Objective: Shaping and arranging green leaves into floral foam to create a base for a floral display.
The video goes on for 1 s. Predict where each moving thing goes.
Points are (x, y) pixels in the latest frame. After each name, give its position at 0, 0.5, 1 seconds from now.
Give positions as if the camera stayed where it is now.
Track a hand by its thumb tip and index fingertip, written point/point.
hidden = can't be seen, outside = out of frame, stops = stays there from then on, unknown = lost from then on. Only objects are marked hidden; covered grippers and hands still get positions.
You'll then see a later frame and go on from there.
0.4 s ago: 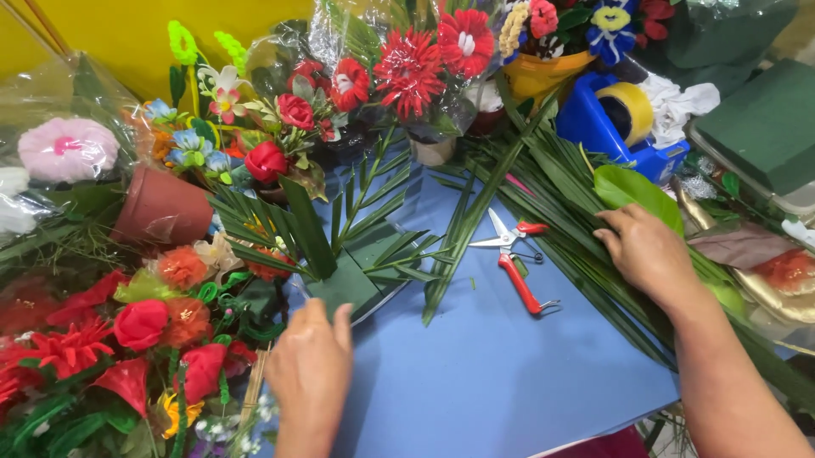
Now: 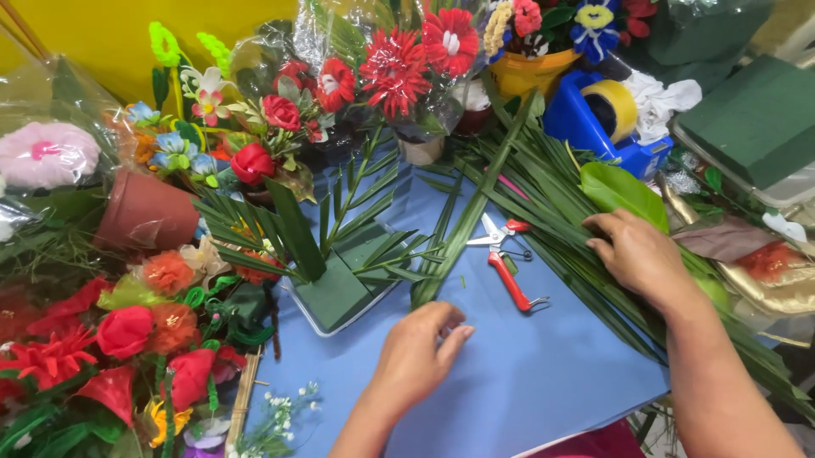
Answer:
left hand: (468, 330)/(461, 329) (449, 319)/(445, 305) (462, 334)/(454, 301)
right hand: (590, 244)/(587, 225) (599, 252)/(600, 229) (643, 150)/(636, 147)

